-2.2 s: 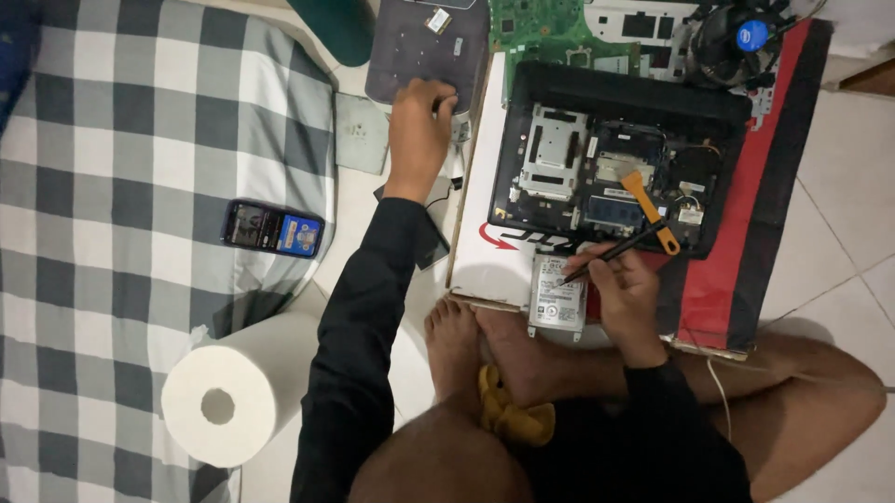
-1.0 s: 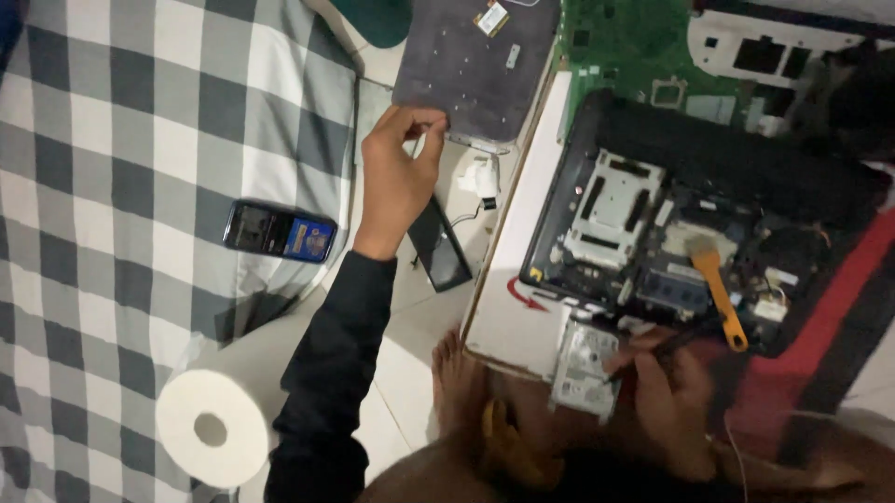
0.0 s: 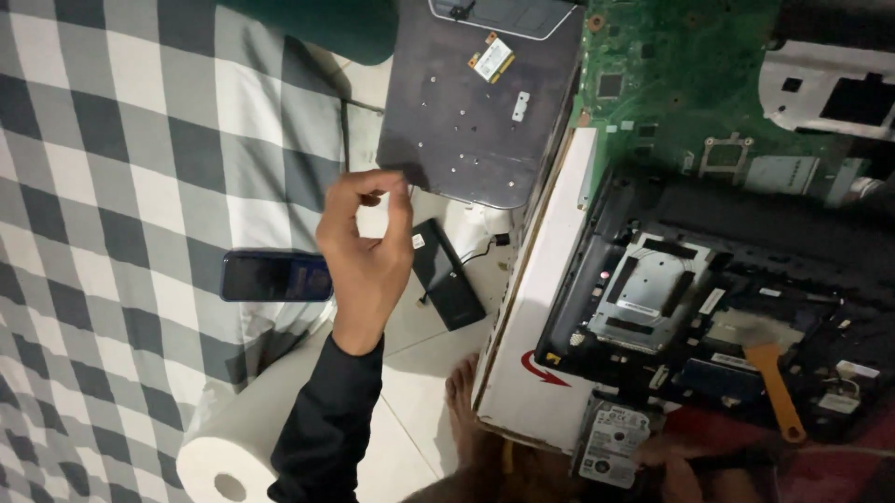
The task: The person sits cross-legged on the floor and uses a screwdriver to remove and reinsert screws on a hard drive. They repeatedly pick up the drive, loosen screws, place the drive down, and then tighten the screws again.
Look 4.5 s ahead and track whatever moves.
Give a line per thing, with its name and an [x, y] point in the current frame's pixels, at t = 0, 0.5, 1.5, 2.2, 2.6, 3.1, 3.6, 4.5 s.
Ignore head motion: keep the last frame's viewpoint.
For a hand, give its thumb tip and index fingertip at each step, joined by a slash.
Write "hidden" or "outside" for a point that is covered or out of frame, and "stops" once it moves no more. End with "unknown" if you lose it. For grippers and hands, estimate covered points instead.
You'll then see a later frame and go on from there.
black screwdriver: [710, 461] [703, 443] outside outside outside outside outside outside
tiny screw: hidden [444, 168] [488, 455] outside outside outside [617, 425] [615, 447]
left hand: [405, 189]/[402, 183] [443, 185]/[437, 171] [467, 460]/[477, 469] outside outside outside [598, 422]/[607, 418] [604, 449]/[614, 448]
right hand: [669, 454]/[652, 462] [670, 444]/[656, 440] outside outside outside outside [634, 457]/[639, 442] outside/[621, 462]

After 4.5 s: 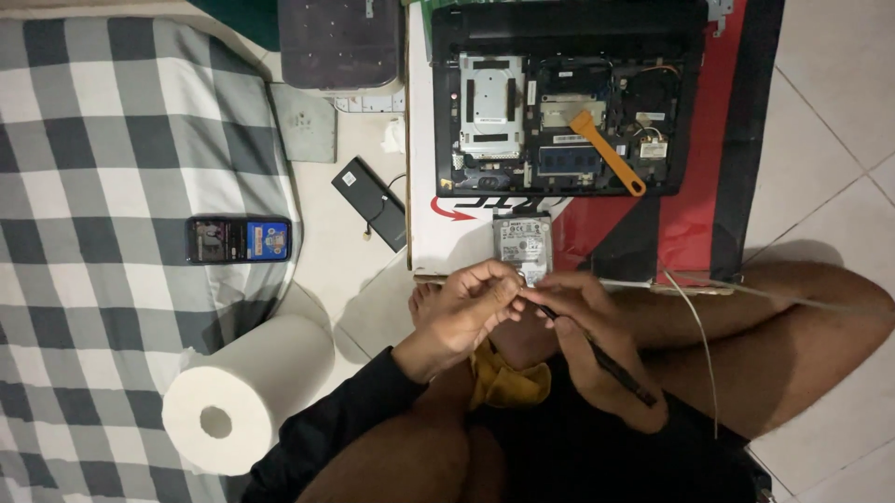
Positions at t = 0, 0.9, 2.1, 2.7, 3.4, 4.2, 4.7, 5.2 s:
black screwdriver: [594, 351] [578, 355] [520, 379] [541, 339] [568, 350] [579, 367] [580, 367] [570, 366]
tiny screw: [520, 286] [496, 290] [495, 290] [505, 303] [515, 303] [508, 322] stops
left hand: [512, 289]/[521, 289] [488, 292]/[492, 283] [494, 282]/[497, 289] [480, 281]/[486, 269] [497, 295]/[495, 267] [487, 328]/[476, 326] [488, 325]/[484, 323] [489, 322]/[498, 310]
right hand: [555, 323]/[526, 294] [545, 327]/[508, 300] [518, 355]/[494, 337] [538, 351]/[528, 314] [546, 356]/[534, 313] [552, 363]/[535, 332] [552, 362]/[530, 323] [553, 370]/[516, 323]

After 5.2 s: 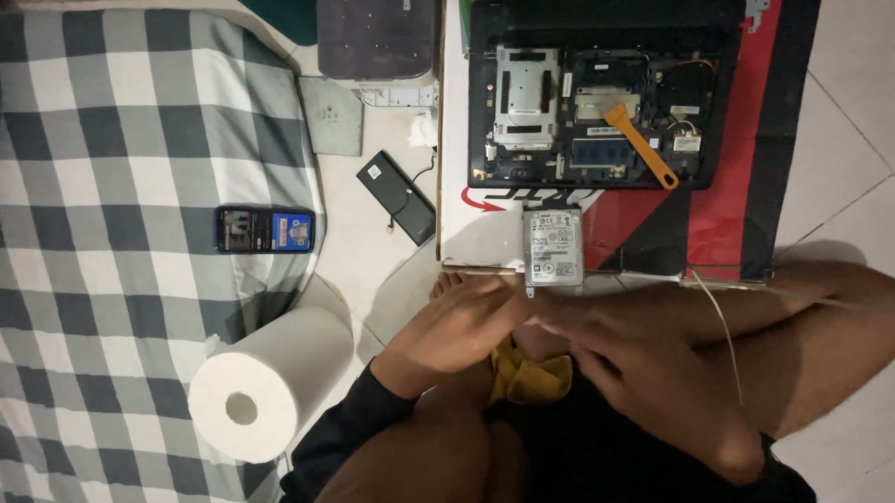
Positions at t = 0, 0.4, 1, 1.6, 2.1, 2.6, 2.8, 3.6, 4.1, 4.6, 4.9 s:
black screwdriver: [594, 356] [587, 356] [595, 340] [637, 243] [607, 237] [616, 245] [607, 243] [577, 221] [569, 215] hidden hidden
tiny screw: [535, 306] [535, 306] [534, 305] [596, 228] [589, 229] [581, 230] [577, 229] hidden hidden hidden hidden
left hand: [513, 313]/[522, 301] [519, 315]/[508, 310] [529, 311]/[513, 308] [564, 259]/[561, 224] [580, 287]/[561, 214] [573, 288]/[557, 211] [573, 289]/[557, 214] [579, 293]/[554, 207] [583, 290]/[548, 209] [582, 283]/[551, 220] [581, 282]/[551, 220]
right hand: [576, 361]/[540, 314] [568, 356]/[529, 308] [579, 347]/[539, 303] [637, 256]/[601, 224] [604, 228]/[589, 203] [611, 255]/[585, 224] [606, 256]/[576, 222] [578, 227]/[572, 227] [569, 222]/[571, 224] [556, 220]/[578, 223] [554, 224]/[586, 221]

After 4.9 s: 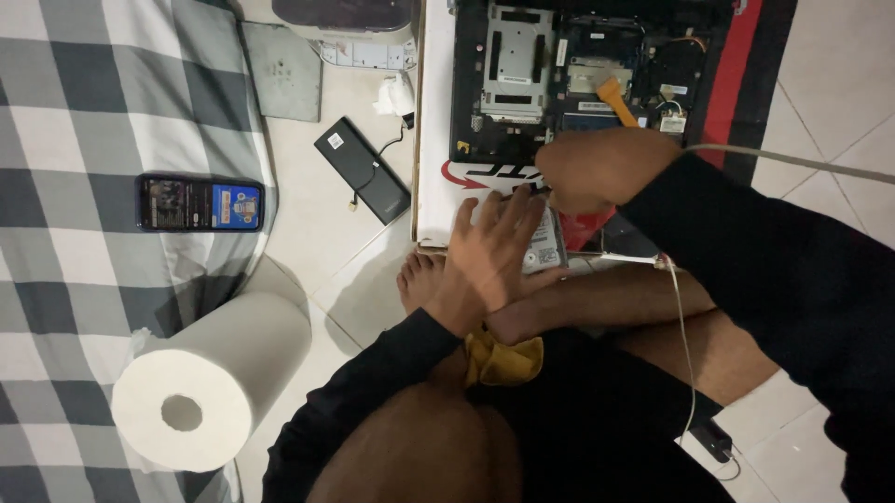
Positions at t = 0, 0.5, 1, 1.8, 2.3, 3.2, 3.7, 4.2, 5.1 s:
black screwdriver: hidden hidden hidden [580, 178] [599, 204] [568, 181] [561, 179] [590, 183] [568, 182]
left hand: [567, 265]/[539, 198] [567, 264]/[539, 199] [567, 264]/[537, 197] [563, 267]/[535, 195] [536, 197]/[536, 171] [531, 187]/[535, 170] [517, 187]/[532, 169] [532, 184]/[543, 169] [546, 199]/[545, 196]
right hand: [540, 203]/[572, 200] [549, 194]/[579, 183] [578, 201]/[578, 193] [611, 182]/[605, 177] [596, 217]/[590, 185] [566, 187]/[555, 164] [570, 182]/[553, 160] [580, 177]/[574, 166] [591, 198]/[564, 195]

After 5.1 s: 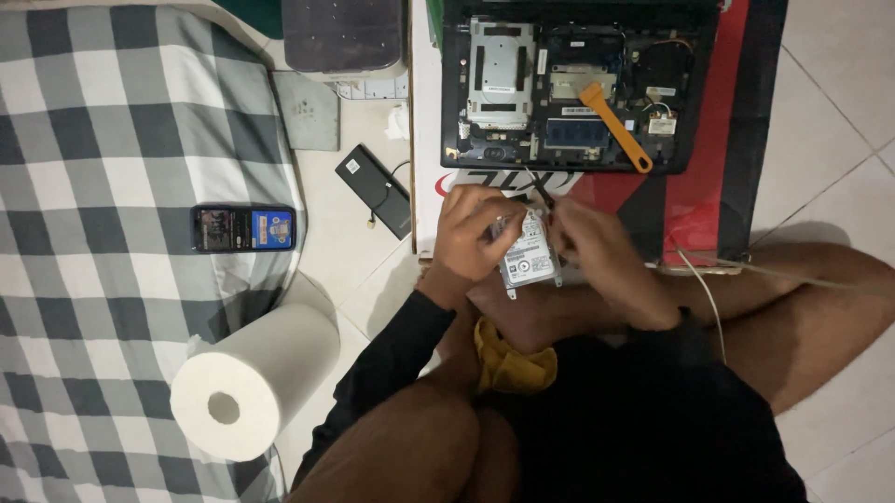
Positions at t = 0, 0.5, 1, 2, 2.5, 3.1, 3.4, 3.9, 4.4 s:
black screwdriver: [544, 194] [598, 215] [598, 199] [583, 191] [565, 190] [555, 187] [553, 183] [557, 175] [545, 177]
right hand: [565, 208]/[543, 207] [588, 225]/[587, 200] [589, 198]/[573, 198] [551, 204]/[554, 201] [553, 199]/[541, 200] [554, 200]/[530, 193] [552, 197]/[533, 193] [547, 186]/[533, 189] [545, 185]/[525, 189]

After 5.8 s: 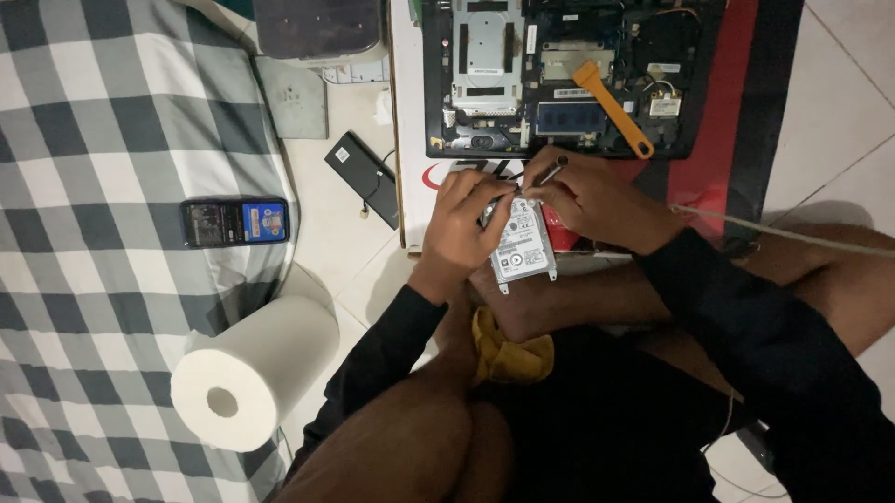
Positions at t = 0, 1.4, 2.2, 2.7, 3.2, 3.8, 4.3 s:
black screwdriver: [547, 175] [548, 179] [556, 162] [553, 163] [559, 158] [559, 149] [624, 141]
left hand: [509, 193]/[514, 188] [507, 206]/[518, 200] [514, 213]/[527, 198] [512, 211]/[523, 196] [512, 210]/[523, 196] [520, 212]/[524, 202] [529, 195]/[527, 194]
right hand: [531, 190]/[526, 192] [533, 190]/[527, 193] [538, 182]/[534, 182] [536, 179]/[531, 181] [540, 176]/[534, 179] [545, 172]/[538, 167] [586, 164]/[580, 167]

